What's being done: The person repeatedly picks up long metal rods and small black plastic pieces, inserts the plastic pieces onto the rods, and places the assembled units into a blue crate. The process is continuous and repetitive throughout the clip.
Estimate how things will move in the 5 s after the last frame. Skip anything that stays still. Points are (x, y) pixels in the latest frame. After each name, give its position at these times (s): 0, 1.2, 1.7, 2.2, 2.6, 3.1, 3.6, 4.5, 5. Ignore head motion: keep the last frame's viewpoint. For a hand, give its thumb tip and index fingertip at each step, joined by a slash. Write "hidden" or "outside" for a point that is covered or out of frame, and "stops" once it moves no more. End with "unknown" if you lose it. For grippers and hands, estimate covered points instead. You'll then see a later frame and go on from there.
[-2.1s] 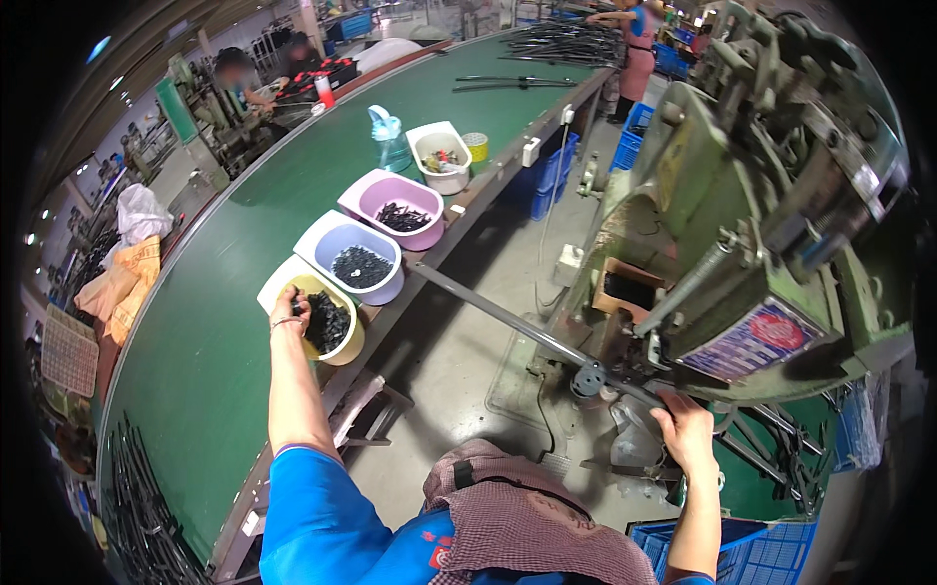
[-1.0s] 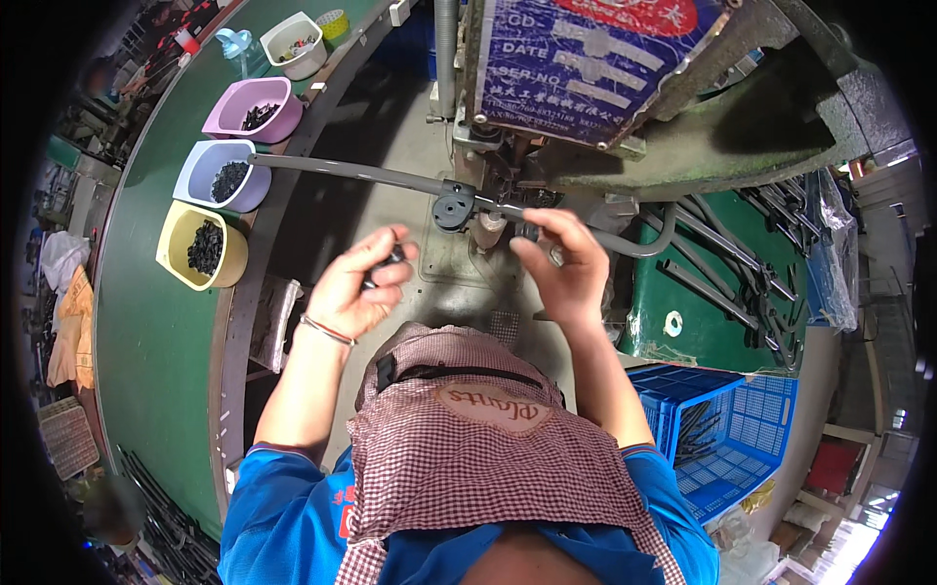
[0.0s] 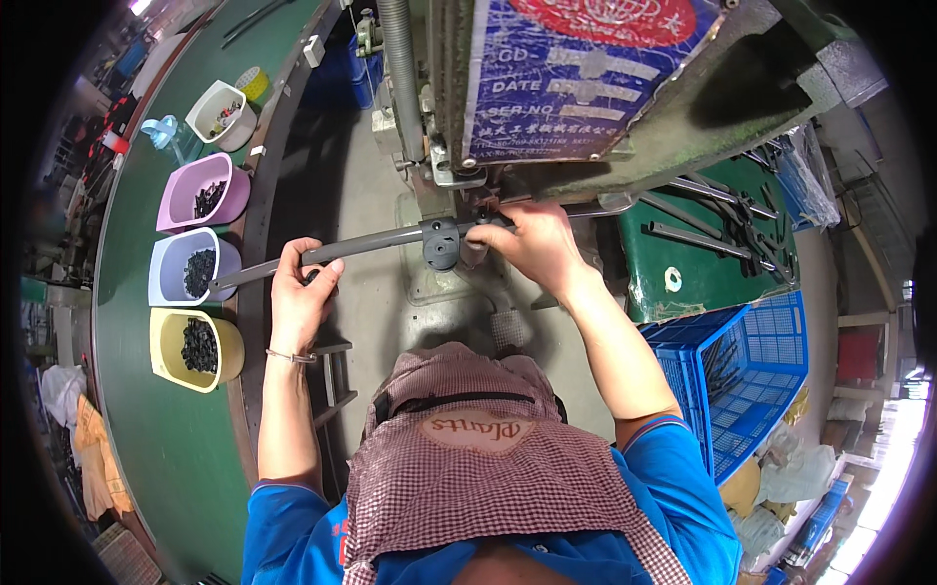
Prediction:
bent gray metal rod with round bracket: (439, 231) (437, 233) (437, 232) (513, 276) (699, 262) (750, 260) (750, 260) hidden hidden
bent gray metal rod with round bracket: hidden hidden hidden hidden (704, 124) (704, 124) (709, 140) (695, 223) (439, 256)
handful of small black plastic pieces: (310, 273) (306, 266) (307, 263) hidden hidden hidden hidden (429, 249) (356, 284)
small black plastic piece: (495, 221) (485, 226) (485, 225) (557, 266) (729, 263) hidden hidden hidden hidden
left hand: (340, 263)/(324, 250) (335, 253)/(320, 239) (338, 258)/(325, 241) (373, 134)/(374, 127) (377, 132)/(377, 127) (369, 138)/(371, 132) (375, 179)/(369, 193) (442, 228)/(440, 233) (365, 297)/(350, 264)
right hand: (475, 235)/(482, 203) (540, 237)/(541, 208) (537, 235)/(537, 205) (590, 274)/(589, 254) (736, 276)/(739, 259) (748, 181)/(746, 167) (727, 157)/(727, 147) (725, 216)/(722, 199) (514, 253)/(508, 222)

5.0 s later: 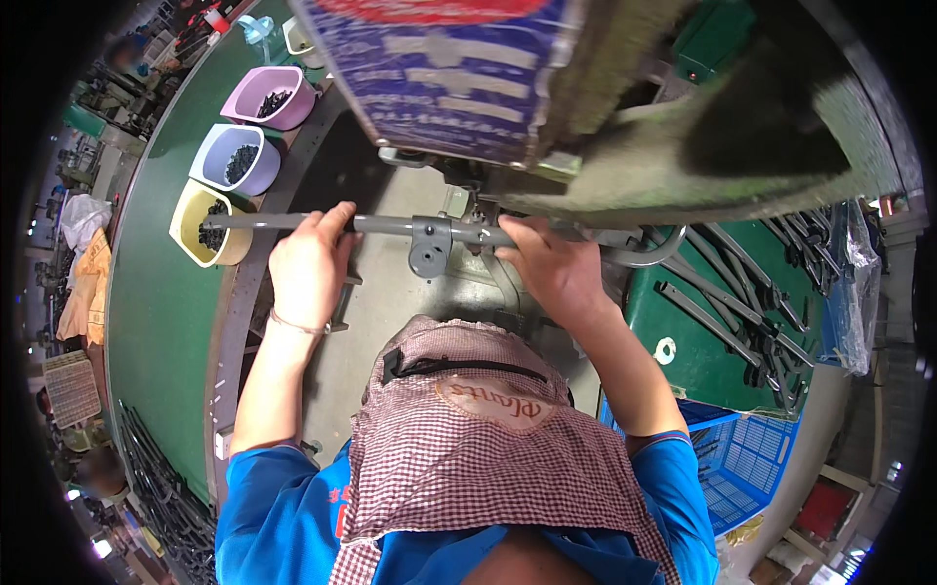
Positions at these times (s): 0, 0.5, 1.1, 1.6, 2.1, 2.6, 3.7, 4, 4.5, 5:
bent gray metal rod with round bracket: (430, 230) (433, 203) (436, 208) (431, 207) (442, 210) (451, 208) (445, 211) (449, 212) (498, 251) (724, 336)
small black plastic piece: hidden hidden hidden (422, 254) (492, 214) (487, 212) (485, 218) (486, 219) (548, 265) (762, 351)
left hand: (353, 240)/(350, 206) (358, 203)/(360, 174) (377, 206)/(377, 179) (413, 200)/(437, 216) (373, 223)/(369, 187) (376, 201)/(376, 179) (369, 195)/(372, 181) (370, 196)/(374, 180) (400, 76)/(406, 75) (438, 95)/(437, 93)
right hand: (503, 255)/(505, 222) (499, 238)/(500, 197) (501, 233)/(507, 200) (416, 268)/(425, 234) (480, 223)/(498, 214) (472, 218)/(489, 193) (538, 251)/(550, 224) (536, 253)/(548, 223) (571, 294)/(583, 271) (762, 365)/(772, 352)

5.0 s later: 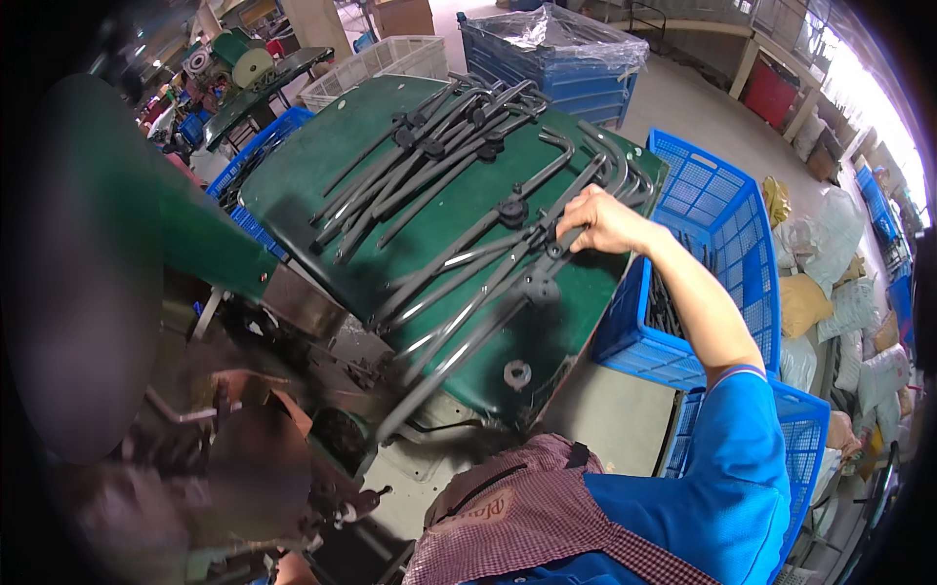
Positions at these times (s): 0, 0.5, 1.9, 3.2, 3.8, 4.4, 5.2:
bent gray metal rod with round bracket: (539, 278) (561, 256) hidden hidden hidden hidden hidden
bent gray metal rod with round bracket: (489, 143) (497, 141) (444, 412) (332, 515) (327, 533) (333, 527) (329, 514)
left hand: (261, 451)/(259, 450) (270, 453)/(266, 452) (332, 508)/(341, 519) (317, 542)/(307, 541) (308, 553)/(319, 526) (339, 559)/(314, 554) (312, 544)/(305, 541)
right hand: (574, 253)/(562, 237) (524, 136)/(512, 129) (465, 370)/(443, 364) (367, 482)/(354, 458) (367, 528)/(342, 522) (339, 510)/(327, 495) (346, 507)/(331, 486)

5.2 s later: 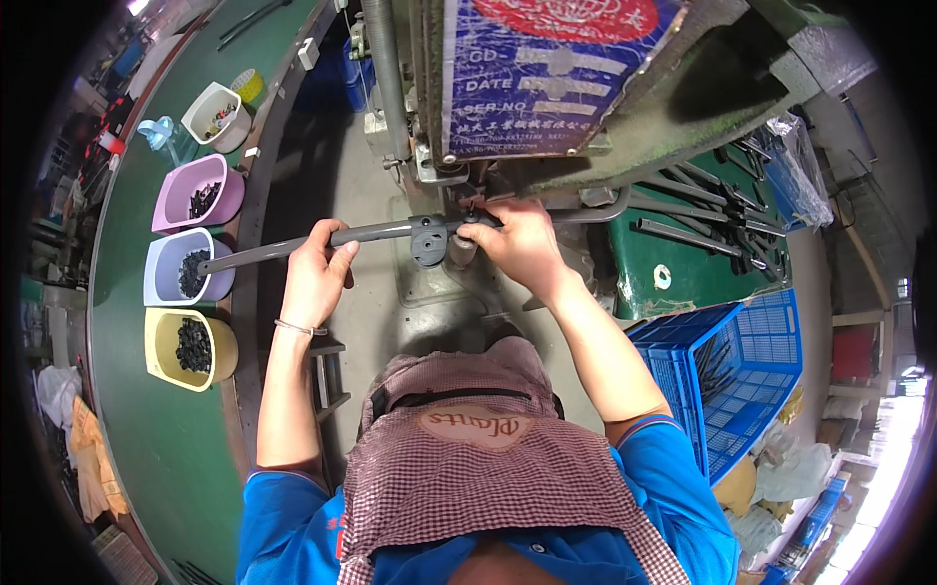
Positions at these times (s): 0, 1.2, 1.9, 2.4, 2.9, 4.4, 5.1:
bent gray metal rod with round bracket: (427, 227) (424, 232) (508, 254) (644, 256) (724, 192) hidden hidden
bent gray metal rod with round bracket: hidden hidden hidden (702, 130) (702, 130) (688, 221) (427, 242)
small black plastic piece: (477, 219) (466, 225) (593, 239) (659, 251) (736, 197) hidden hidden
left hand: (353, 243)/(345, 236) (351, 246)/(345, 237) (324, 122)/(327, 118) (432, 108)/(433, 105) (361, 137)/(365, 131) (401, 231)/(390, 234) (362, 269)/(348, 245)
right hand: (462, 233)/(466, 203) (526, 239)/(526, 209) (547, 264)/(554, 245) (667, 265)/(670, 250) (743, 214)/(742, 197) (713, 211)/(709, 198) (526, 241)/(513, 212)

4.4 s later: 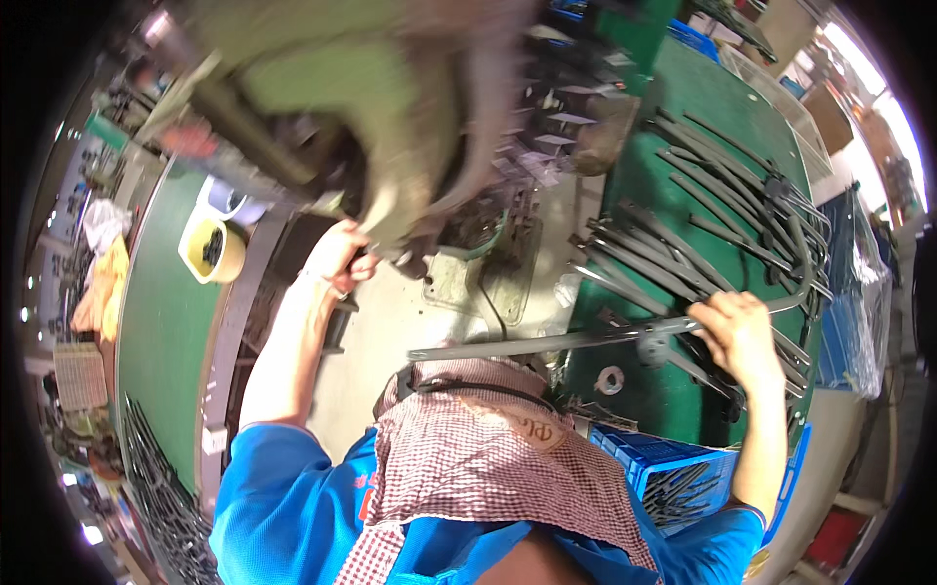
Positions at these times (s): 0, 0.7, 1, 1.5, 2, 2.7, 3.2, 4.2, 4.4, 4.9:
bent gray metal rod with round bracket: (654, 331) (367, 245) (377, 233) (347, 233) (375, 235) (392, 234) (399, 233) stops
small black plastic piece: hidden hidden hidden (331, 268) (427, 247) (409, 242) (424, 245) (413, 241) stops
left hand: (374, 229)/(363, 228) (321, 246)/(316, 224) (331, 232)/(326, 215) (280, 221)/(366, 216) (326, 243)/(317, 212) (329, 223)/(326, 201) (332, 221)/(327, 199) (327, 228)/(321, 208) stops
right hand: (701, 333)/(698, 315) (454, 278)/(451, 247) (450, 265)/(455, 235) (358, 288)/(355, 257) (425, 258)/(426, 233) (413, 250)/(429, 221) (406, 251)/(427, 229) (455, 269)/(468, 240) stops

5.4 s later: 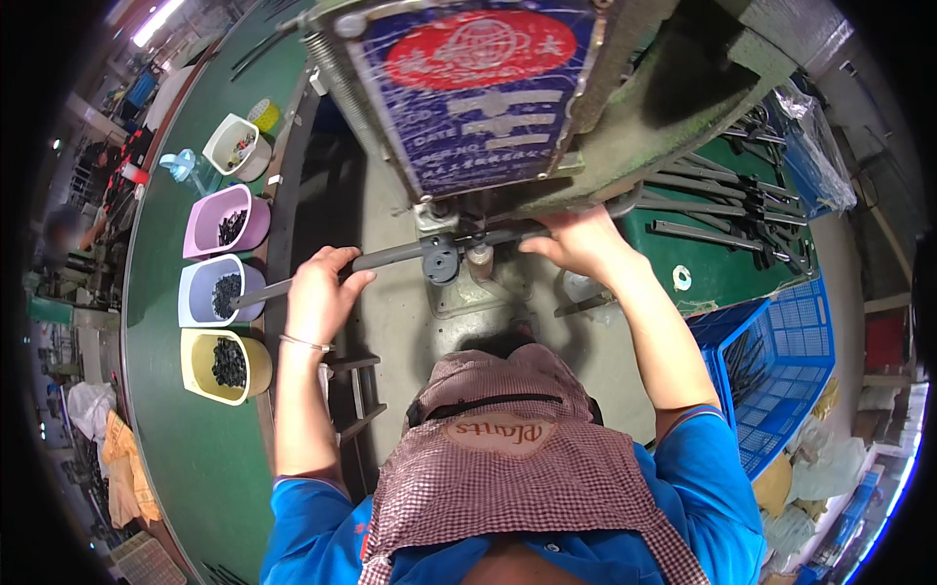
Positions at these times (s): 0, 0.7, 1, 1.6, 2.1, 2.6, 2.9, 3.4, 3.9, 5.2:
bent gray metal rod with round bracket: (439, 249) (676, 273) (725, 224) (721, 235) (721, 235) hidden hidden hidden hidden hidden
bent gray metal rod with round bracket: hidden (740, 137) (740, 137) (720, 149) (766, 147) (751, 229) (660, 258) (502, 277) (434, 241) (445, 245)
small black plastic piece: (480, 238) (728, 264) (765, 218) hidden hidden hidden hidden hidden hidden hidden
left hand: (366, 274)/(353, 252) (366, 166)/(365, 160) (376, 170)/(377, 163) (392, 174)/(393, 169) (383, 170)/(385, 167) (405, 233)/(404, 236) (457, 240)/(452, 241) (439, 308)/(428, 286) (367, 264)/(361, 243) (390, 274)/(428, 232)
right hand: (525, 243)/(521, 211) (736, 278)/(738, 259) (772, 231)/(768, 211) (749, 143)/(746, 139) (781, 155)/(783, 144) (763, 236)/(767, 215) (682, 258)/(682, 237) (551, 276)/(543, 251) (506, 249)/(495, 215) (470, 303)/(458, 265)

